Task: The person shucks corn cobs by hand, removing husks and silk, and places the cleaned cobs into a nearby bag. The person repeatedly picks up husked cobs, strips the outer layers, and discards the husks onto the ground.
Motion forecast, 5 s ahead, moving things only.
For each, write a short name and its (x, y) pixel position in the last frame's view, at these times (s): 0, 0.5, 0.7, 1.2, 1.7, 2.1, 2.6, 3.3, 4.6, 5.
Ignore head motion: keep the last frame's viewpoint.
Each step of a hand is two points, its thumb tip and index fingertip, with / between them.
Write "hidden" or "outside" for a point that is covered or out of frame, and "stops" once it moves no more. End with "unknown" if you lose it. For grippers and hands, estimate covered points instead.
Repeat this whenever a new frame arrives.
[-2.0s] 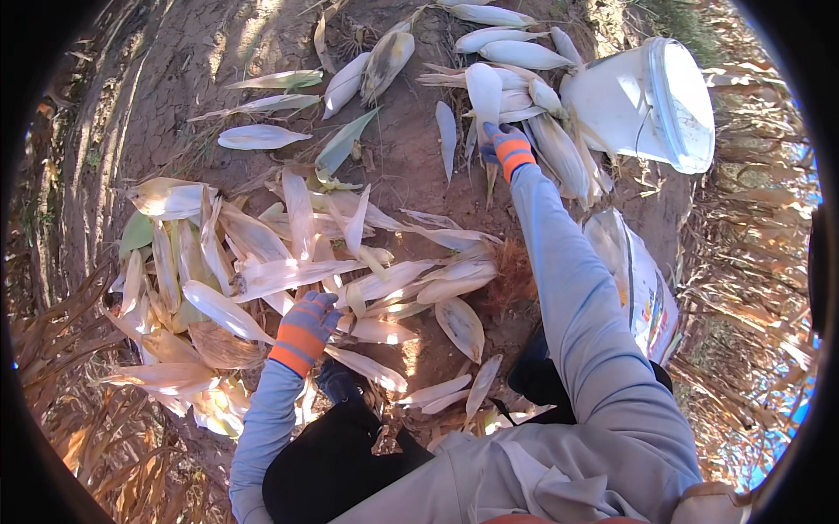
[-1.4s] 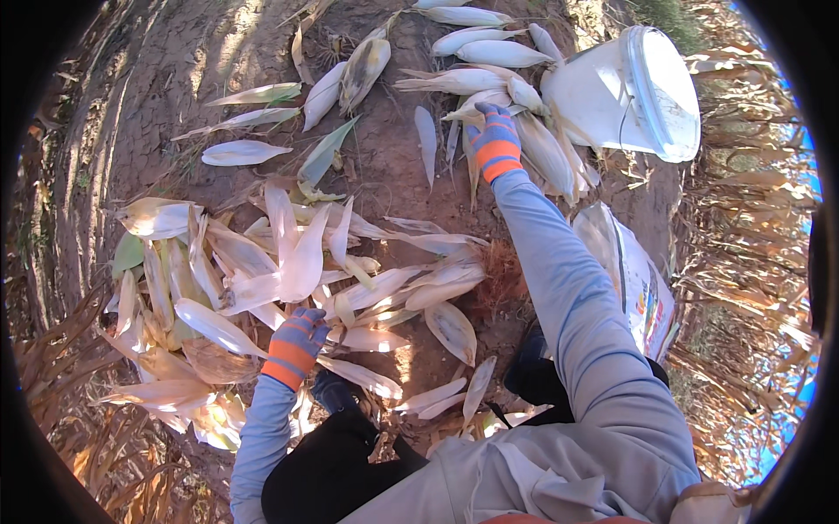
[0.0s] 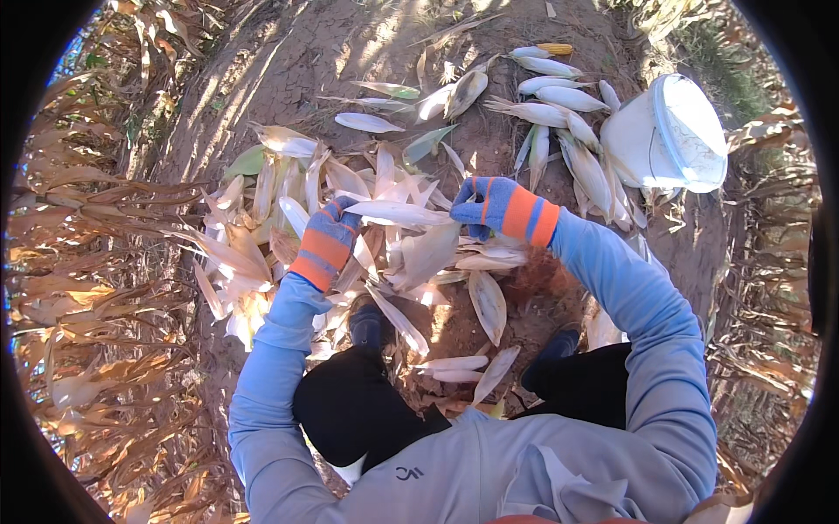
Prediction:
ear of corn: (400, 215) (486, 241) (438, 271) (358, 191) (345, 188) (313, 203) (346, 201) (371, 222) (367, 186) (371, 185)
long pale husk leaf: hidden hidden hidden (422, 149) (381, 143) (407, 143) (424, 249) hidden hidden hidden
wide pale husk leaf: hidden hidden hidden hidden hidden hidden hidden hidden (400, 152) (392, 177)
left hand: (362, 211)/(365, 208) (402, 186)/(400, 191) (379, 179)/(409, 183) (377, 161)/(392, 161) (365, 156)/(369, 150) (309, 154)/(329, 144) (332, 157)/(353, 141) (378, 153)/(375, 147) (372, 161)/(391, 162) (419, 167)/(410, 149)
right hand: (454, 208)/(457, 209) (524, 199)/(514, 195) (474, 239)/(468, 231) (432, 189)/(428, 182) (420, 181)/(410, 175) (447, 179)/(439, 174) (420, 186)/(420, 176) (418, 210)/(431, 194) (420, 192)/(408, 178) (432, 189)/(413, 185)

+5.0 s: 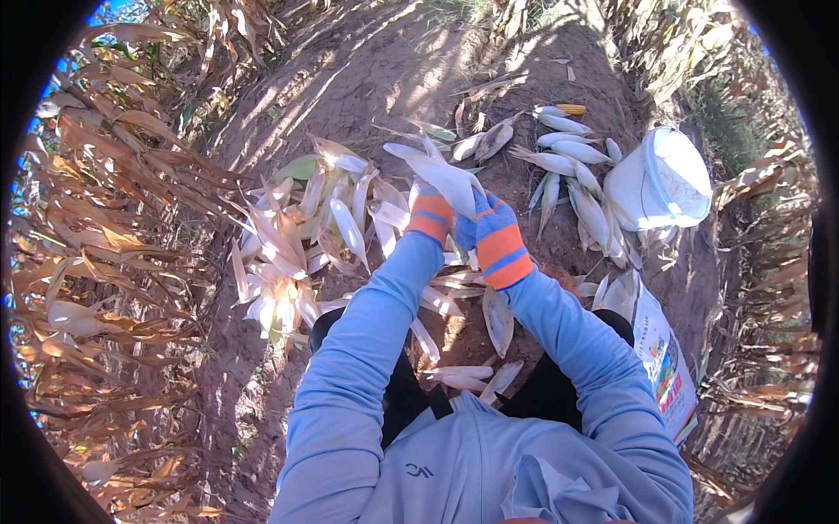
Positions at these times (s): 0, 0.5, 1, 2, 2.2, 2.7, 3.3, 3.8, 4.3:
ear of corn: (426, 183) (388, 158) (431, 175) (434, 207) (424, 202) (407, 209) (435, 206) (462, 214) (463, 204)
wide pale husk leaf: (443, 178) (473, 160) hidden hidden hidden hidden hidden hidden hidden
left hand: (453, 187)/(447, 173) (399, 153)/(401, 157) (407, 146)/(421, 149) (444, 165)/(457, 182) (430, 161)/(445, 168) (402, 158)/(424, 174) (420, 163)/(453, 181) (467, 187)/(468, 184) (468, 191)/(460, 183)
right hand: (471, 189)/(456, 187) (491, 176)/(478, 173) (439, 220)/(434, 235) (432, 271)/(438, 260) (455, 239)/(457, 257) (547, 154)/(530, 168) (476, 183)/(469, 180) (478, 174)/(476, 173) (497, 163)/(489, 161)

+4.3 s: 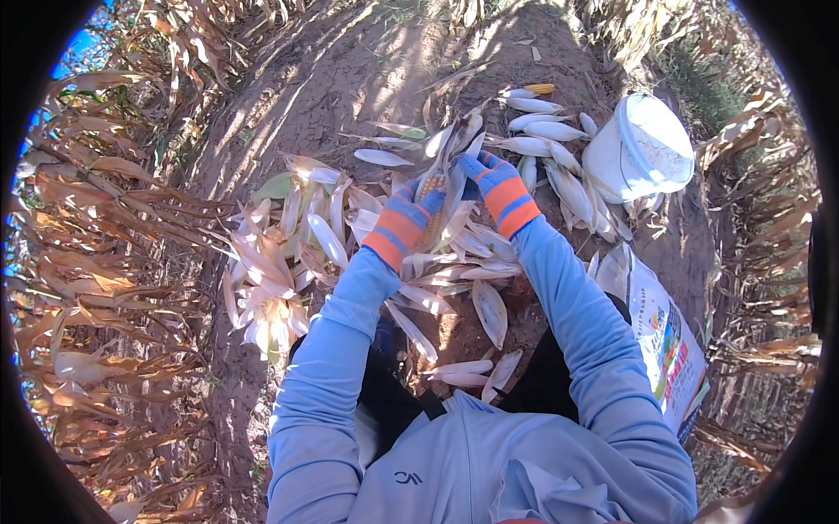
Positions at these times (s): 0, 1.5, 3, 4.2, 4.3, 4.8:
ear of corn: (435, 203) (434, 196) (350, 183) (409, 172) (405, 170) (411, 163)
left hand: (438, 190)/(431, 182) (455, 205)/(441, 188) (313, 165)/(348, 162) (384, 160)/(389, 152) (395, 166)/(393, 152) (380, 156)/(399, 151)
right hand: (464, 157)/(457, 156) (454, 169)/(453, 165) (446, 187)/(440, 182) (424, 204)/(435, 187) (423, 204)/(436, 188) (431, 190)/(434, 188)

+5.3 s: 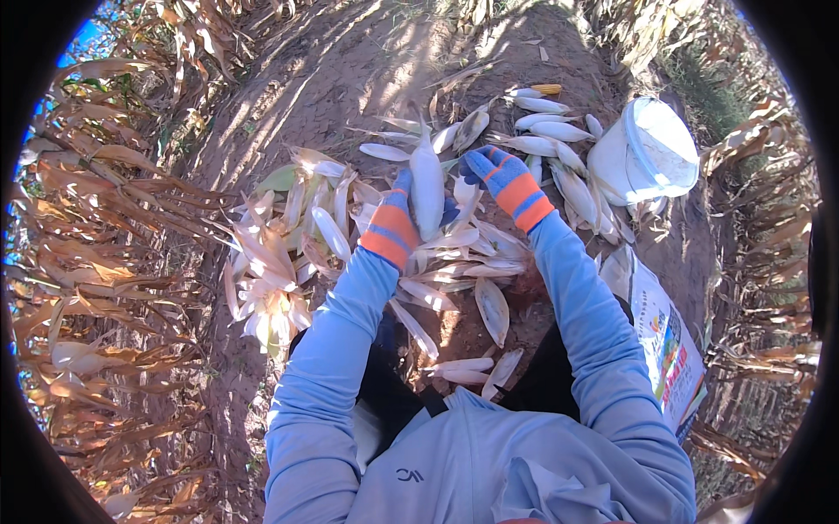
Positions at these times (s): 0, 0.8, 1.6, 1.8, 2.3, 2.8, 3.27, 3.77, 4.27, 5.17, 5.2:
ear of corn: (426, 190) (440, 205) (349, 193) (353, 191) (353, 187) (414, 206) (428, 208) (418, 203) (426, 207) (383, 188) (384, 188)
left hand: (409, 169)/(433, 168) (426, 177)/(452, 182) (322, 178)/(353, 172) (322, 178)/(352, 168) (324, 173)/(361, 161) (393, 174)/(425, 183) (414, 177)/(434, 187) (407, 178)/(428, 183) (410, 180)/(427, 183) (357, 173)/(379, 165) (357, 173)/(380, 166)
right hand: (467, 156)/(461, 162) (470, 157)/(475, 162) (488, 139)/(485, 144) (504, 134)/(496, 137) (481, 148)/(476, 145) (443, 158)/(436, 156) (444, 160)/(443, 159) (444, 158)/(446, 157) (440, 165)/(439, 165) (411, 207)/(420, 200) (408, 213)/(418, 205)

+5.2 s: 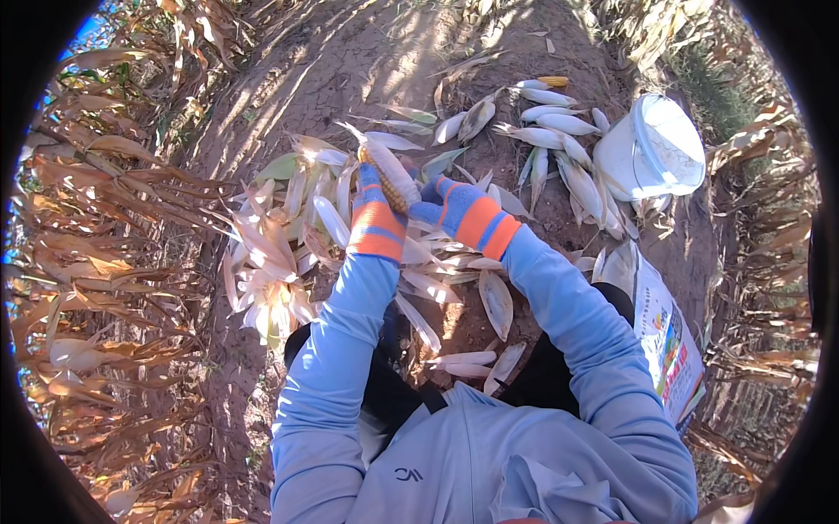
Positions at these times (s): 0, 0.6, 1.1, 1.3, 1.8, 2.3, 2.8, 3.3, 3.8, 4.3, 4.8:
ear of corn: (389, 178) (392, 183) (396, 189) (407, 191) (414, 195) (435, 203) (391, 190) (404, 192) (436, 194) (460, 186) (451, 188)
thin inner husk leaf: hidden hidden (420, 149) (449, 135) hidden hidden hidden hidden hidden hidden hidden
left hand: (362, 163)/(385, 155) (362, 163)/(398, 157) (367, 163)/(402, 158) (375, 163)/(414, 165) (390, 166)/(423, 170) (426, 183)/(440, 187) (370, 168)/(392, 168) (382, 164)/(410, 170) (404, 167)/(438, 170) (402, 165)/(423, 170) (436, 184)/(449, 184)
right hand: (415, 205)/(424, 197) (418, 197)/(415, 203) (456, 155)/(448, 158) (493, 129)/(486, 137) (459, 149)/(446, 163) (470, 136)/(458, 137) (518, 129)/(506, 127) (579, 204)/(590, 212) (486, 195)/(482, 191) (464, 198)/(456, 182) (459, 205)/(450, 184)

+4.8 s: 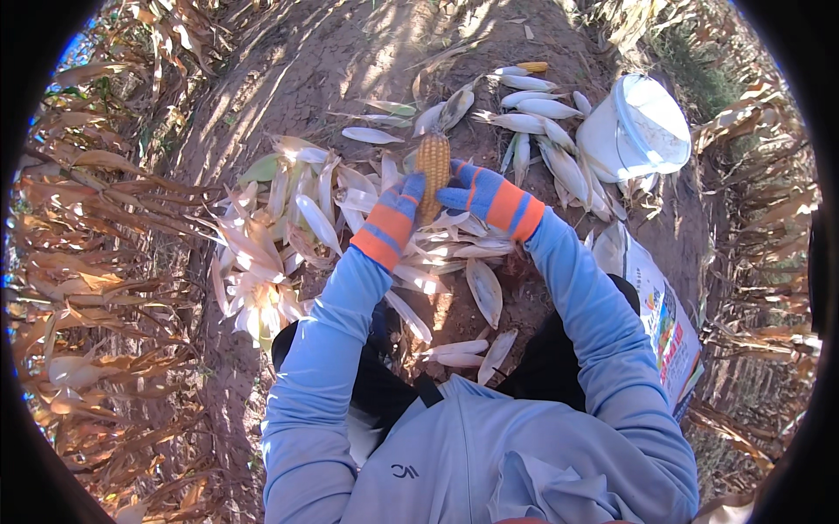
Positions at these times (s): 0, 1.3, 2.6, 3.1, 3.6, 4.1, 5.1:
ear of corn: (431, 177) (433, 173) (425, 166) (432, 170) (414, 174) (444, 178) (486, 195)
left hand: (416, 174)/(430, 173) (448, 201)/(419, 164) (428, 196)/(413, 163) (428, 186)/(421, 168) (400, 171)/(404, 169) (432, 171)/(434, 170) (476, 188)/(477, 185)
right hand: (439, 194)/(430, 173) (437, 175)/(428, 173) (446, 168)/(436, 176) (452, 163)/(443, 172) (484, 171)/(484, 184) (562, 237)/(580, 244) (556, 221)/(569, 217)

